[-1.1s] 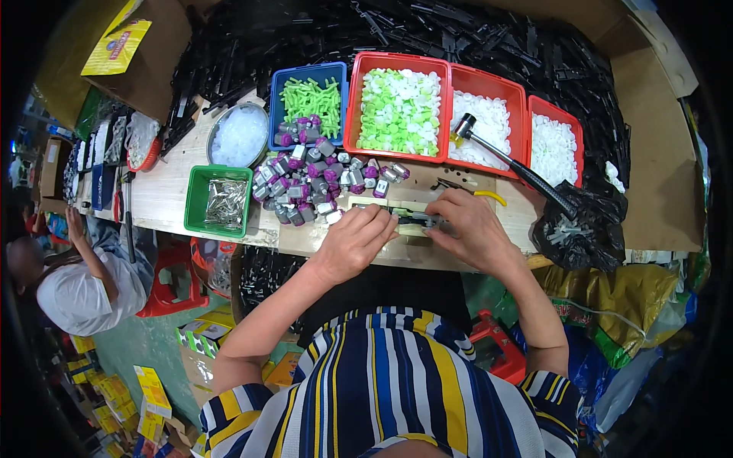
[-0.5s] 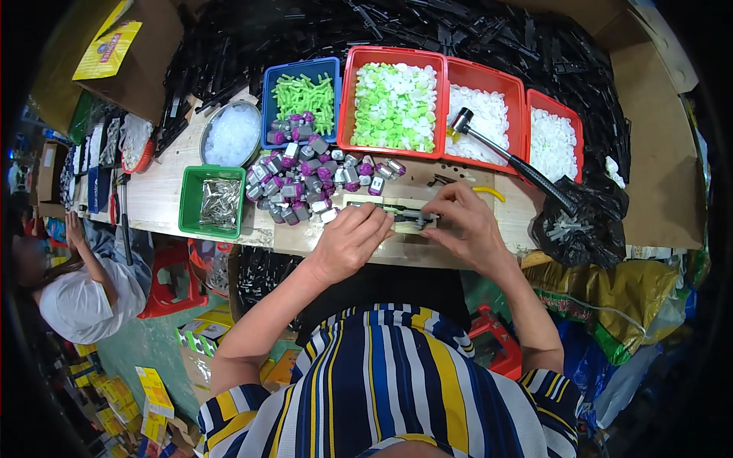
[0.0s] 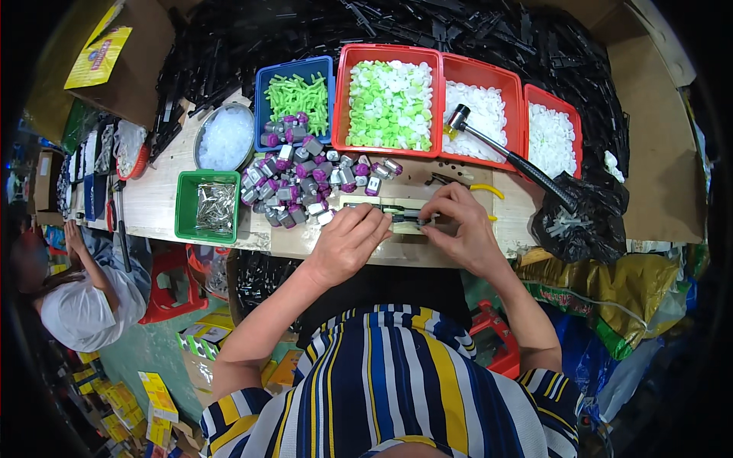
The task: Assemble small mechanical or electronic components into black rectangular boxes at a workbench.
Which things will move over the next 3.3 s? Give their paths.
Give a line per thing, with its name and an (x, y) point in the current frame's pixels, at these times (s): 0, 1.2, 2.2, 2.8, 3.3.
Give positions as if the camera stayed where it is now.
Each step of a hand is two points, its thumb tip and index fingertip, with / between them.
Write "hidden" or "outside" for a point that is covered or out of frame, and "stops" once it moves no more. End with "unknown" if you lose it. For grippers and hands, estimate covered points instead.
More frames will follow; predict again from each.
black rectangular plastic cover: hidden (483, 36) (485, 30) (413, 181) (385, 211)
left hand: (386, 234)/(389, 218) (376, 240)/(379, 221) (379, 234)/(384, 217) (363, 172)/(376, 163) (324, 200)/(309, 171)
right hand: (429, 228)/(426, 213) (502, 57)/(495, 42) (503, 38)/(502, 26) (437, 190)/(439, 162) (405, 224)/(405, 200)

